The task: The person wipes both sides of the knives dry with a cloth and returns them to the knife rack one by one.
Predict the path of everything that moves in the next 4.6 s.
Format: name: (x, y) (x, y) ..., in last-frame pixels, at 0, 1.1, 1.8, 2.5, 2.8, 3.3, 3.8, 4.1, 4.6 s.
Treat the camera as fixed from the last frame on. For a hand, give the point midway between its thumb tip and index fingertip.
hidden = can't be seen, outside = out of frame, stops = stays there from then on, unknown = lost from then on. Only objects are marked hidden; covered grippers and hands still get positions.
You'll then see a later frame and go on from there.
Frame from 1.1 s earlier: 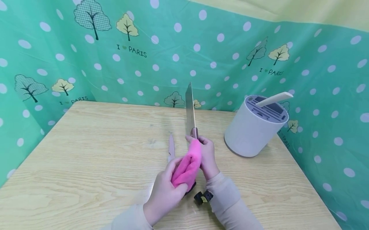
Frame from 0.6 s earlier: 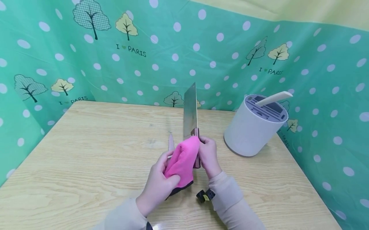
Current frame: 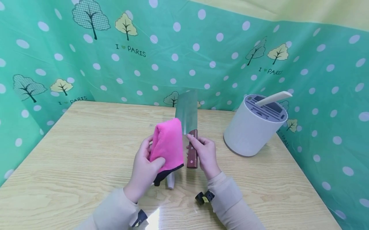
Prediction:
cleaver with brown handle: (189, 123) (188, 125) (186, 124) (190, 124) (190, 124) (189, 124) (181, 124) (185, 122) (193, 119)
pink cloth with black trim: (168, 147) (153, 140) (153, 141) (161, 143) (165, 145) (173, 146) (174, 149) (176, 150) (181, 154)
left hand: (158, 148) (142, 140) (142, 142) (151, 143) (157, 144) (167, 143) (170, 147) (172, 149) (176, 156)

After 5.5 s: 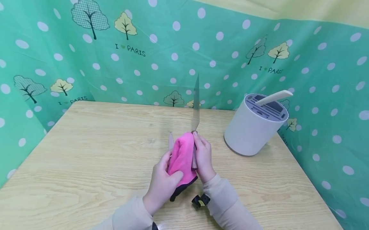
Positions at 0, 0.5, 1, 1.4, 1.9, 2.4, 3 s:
cleaver with brown handle: (196, 118) (196, 118) (193, 119) (190, 121) (191, 120) (194, 118) (197, 108)
pink cloth with black trim: (183, 162) (182, 160) (178, 153) (175, 149) (177, 152) (182, 162) (185, 170)
left hand: (178, 162) (176, 159) (173, 154) (170, 148) (173, 154) (176, 163) (175, 169)
right hand: (189, 136) (188, 136) (185, 138) (182, 140) (185, 138) (190, 137) (199, 129)

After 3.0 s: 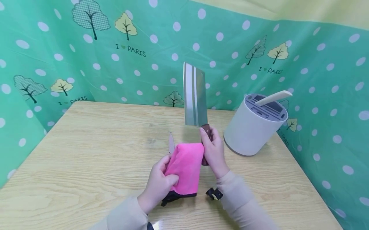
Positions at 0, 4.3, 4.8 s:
cleaver with brown handle: (198, 109) hidden (307, 82)
pink cloth with black trim: (186, 169) (164, 164) (165, 163)
left hand: (175, 169) (155, 164) (156, 164)

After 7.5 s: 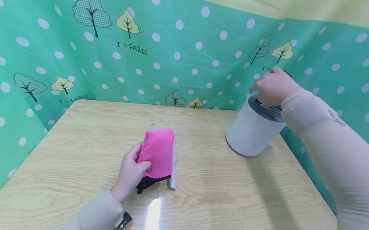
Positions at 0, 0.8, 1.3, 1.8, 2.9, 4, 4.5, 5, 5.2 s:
cleaver with brown handle: (259, 100) (270, 91) stops
pink cloth with black trim: (157, 156) (153, 153) (152, 153) (151, 153) (154, 154) (153, 150) (153, 136) (157, 127) (161, 128)
small white knife: (174, 162) (174, 162) (174, 162) (174, 162) (174, 160) (185, 150) (187, 150) (185, 153) (185, 154)
left hand: (147, 156) (143, 154) (141, 155) (141, 155) (144, 155) (151, 147) (149, 139) (149, 130) (152, 130)
right hand: (255, 93) (200, 127) (186, 149) (174, 165) (170, 168) (186, 158) (190, 160) (191, 164) (189, 163)

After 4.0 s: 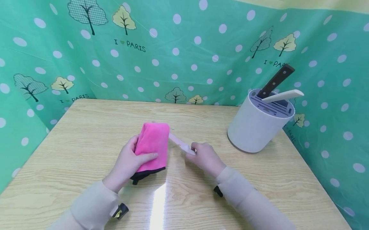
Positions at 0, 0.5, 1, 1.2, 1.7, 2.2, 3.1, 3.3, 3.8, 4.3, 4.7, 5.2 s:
pink cloth with black trim: (152, 148) (152, 134) (156, 125) (160, 126) (164, 132) (164, 136) (163, 139) (163, 138) (153, 134) (144, 132) (150, 136) (160, 141)
small white knife: (184, 147) (186, 148) (184, 151) (184, 151) (184, 154) (189, 157) (189, 156) (187, 156) (185, 153) (186, 154) stops
left hand: (150, 145) (148, 136) (148, 128) (151, 128) (168, 136) (171, 142) (169, 146) (168, 146) (158, 141) (149, 138) (155, 141) (165, 148)

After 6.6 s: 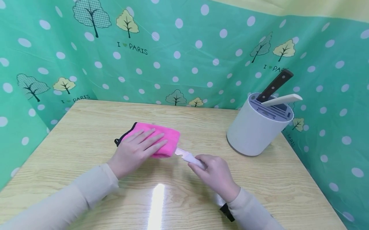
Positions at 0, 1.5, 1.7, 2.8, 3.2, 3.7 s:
pink cloth with black trim: (152, 139) (149, 131) (148, 134) (159, 144) (164, 147) (167, 151)
small white knife: (187, 156) (195, 151) (194, 151) (188, 146) (185, 147) (182, 149)
left hand: (157, 144) (142, 131) (140, 132) (153, 139) (159, 144) (162, 148)
right hand: (190, 164) (197, 159) (197, 158) (190, 156) (188, 156) (187, 159)

